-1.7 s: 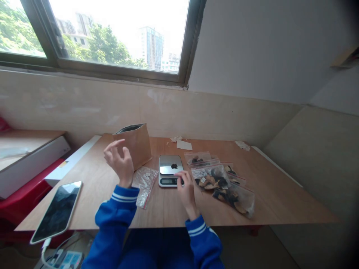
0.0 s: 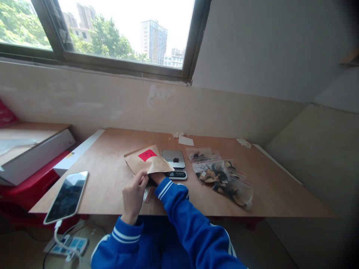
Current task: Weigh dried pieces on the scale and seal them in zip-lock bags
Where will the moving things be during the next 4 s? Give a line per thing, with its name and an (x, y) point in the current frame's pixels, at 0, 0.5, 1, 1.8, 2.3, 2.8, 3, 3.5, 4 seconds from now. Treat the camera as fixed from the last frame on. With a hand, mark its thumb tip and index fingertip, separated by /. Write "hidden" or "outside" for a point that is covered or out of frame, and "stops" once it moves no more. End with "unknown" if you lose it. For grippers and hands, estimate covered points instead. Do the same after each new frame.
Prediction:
brown paper pouch with red label: (148, 161) (149, 161) (149, 159) (149, 153) stops
left hand: (145, 177)/(147, 174) (147, 174)/(148, 172) (148, 168)/(149, 168) (146, 157)/(146, 157) (139, 156)/(138, 156) (139, 157)/(138, 157) stops

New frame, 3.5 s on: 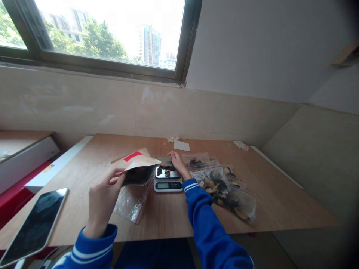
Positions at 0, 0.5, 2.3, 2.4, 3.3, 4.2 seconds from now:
few dark dried peel pieces: hidden hidden hidden hidden (149, 178) (173, 170)
left hand: (125, 173)/(125, 172) (126, 174)/(126, 174) (127, 182)/(126, 178) (128, 181)/(128, 177) (134, 175)/(134, 172) (131, 175)/(131, 173)
right hand: (171, 151)/(167, 155) (176, 158)/(174, 156) (128, 178)/(125, 170) unknown

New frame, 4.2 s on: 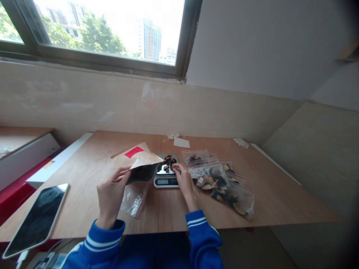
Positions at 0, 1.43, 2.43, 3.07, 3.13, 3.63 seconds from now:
left hand: (130, 171)/(131, 169) (131, 173)/(131, 170) (122, 183)/(122, 179) (126, 179)/(127, 175) (127, 179)/(127, 174) (130, 176)/(129, 170)
right hand: (175, 168)/(172, 166) (174, 177)/(167, 174) (119, 170)/(119, 165) (139, 178)/(133, 165) (141, 177)/(132, 165) (140, 174)/(133, 172)

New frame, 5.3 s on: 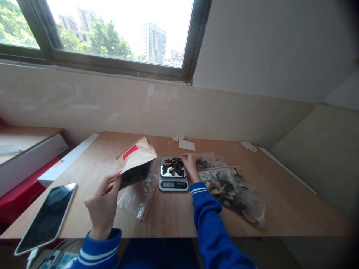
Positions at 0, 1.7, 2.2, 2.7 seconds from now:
left hand: (120, 177)/(119, 173) (125, 188)/(125, 182) (124, 177)/(124, 173) (124, 178)/(124, 173)
right hand: (182, 155)/(182, 156) (122, 169)/(123, 163) (166, 178)/(163, 173) (171, 174)/(167, 170)

